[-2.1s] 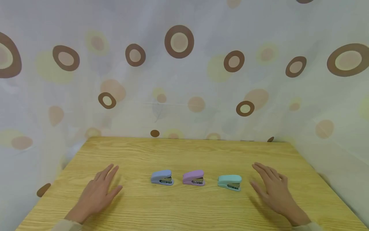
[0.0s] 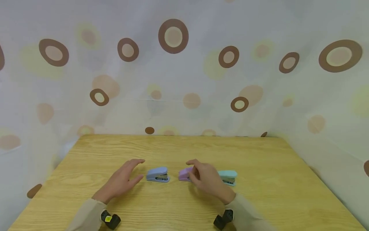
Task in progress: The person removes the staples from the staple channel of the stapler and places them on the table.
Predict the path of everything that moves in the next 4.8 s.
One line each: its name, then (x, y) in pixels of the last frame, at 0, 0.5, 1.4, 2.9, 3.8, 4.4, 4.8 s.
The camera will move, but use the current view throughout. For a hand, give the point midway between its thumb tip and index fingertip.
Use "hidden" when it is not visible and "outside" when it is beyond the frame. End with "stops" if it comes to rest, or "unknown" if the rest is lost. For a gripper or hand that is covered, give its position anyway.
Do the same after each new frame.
blue stapler: (157, 175) (157, 175) (161, 173) (152, 175) stops
left hand: (150, 166) (160, 166) (171, 169) (154, 167) (148, 167) (154, 170) (153, 171)
right hand: (192, 166) (176, 169) (170, 174) (169, 174) (169, 174) (166, 174) (165, 176)

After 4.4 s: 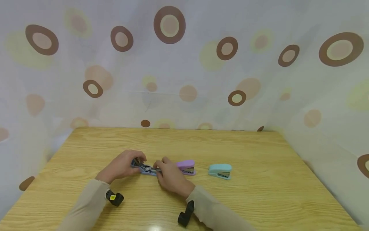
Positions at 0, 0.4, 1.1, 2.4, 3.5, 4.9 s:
strip of silver staples: hidden hidden hidden hidden (168, 176) (180, 211)
right hand: (161, 168) (160, 170) (161, 170) (163, 168) (171, 173) (183, 207)

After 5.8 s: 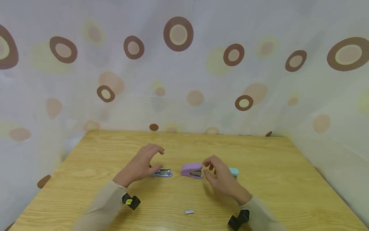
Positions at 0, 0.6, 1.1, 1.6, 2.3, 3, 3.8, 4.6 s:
left hand: (168, 158) (182, 161) (194, 163) (202, 165) (196, 164) (192, 163) (190, 170) (191, 171)
right hand: (207, 166) (204, 163) (200, 167) stops

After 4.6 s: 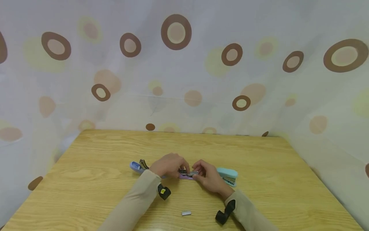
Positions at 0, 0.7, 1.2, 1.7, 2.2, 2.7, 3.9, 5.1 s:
strip of silver staples: hidden hidden hidden hidden hidden hidden (198, 166) (196, 180)
right hand: (197, 170) (196, 172) (195, 173) (193, 175) (192, 176) (194, 175) (200, 164) (198, 179)

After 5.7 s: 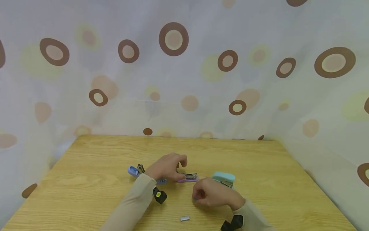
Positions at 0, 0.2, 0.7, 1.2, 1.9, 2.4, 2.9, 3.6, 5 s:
purple stapler: (187, 178) (189, 178) (189, 178) (176, 172) stops
strip of silver staples: (195, 200) (195, 206) (196, 215) stops
left hand: (190, 170) (190, 170) (190, 170) (193, 169) (206, 170) (224, 171) (233, 175) (234, 177) (222, 168)
right hand: (199, 198) (200, 204) (201, 211) (201, 205) (224, 171) (236, 172) (235, 182) (232, 184) (235, 183)

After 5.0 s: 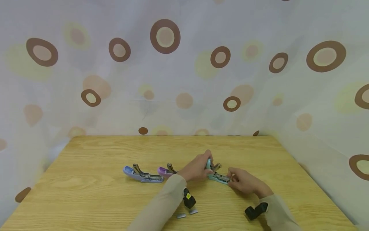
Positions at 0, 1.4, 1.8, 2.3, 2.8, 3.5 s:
left hand: (217, 165) (213, 172) stops
right hand: (230, 179) (224, 174) (226, 175) (227, 177) (227, 176) (225, 171)

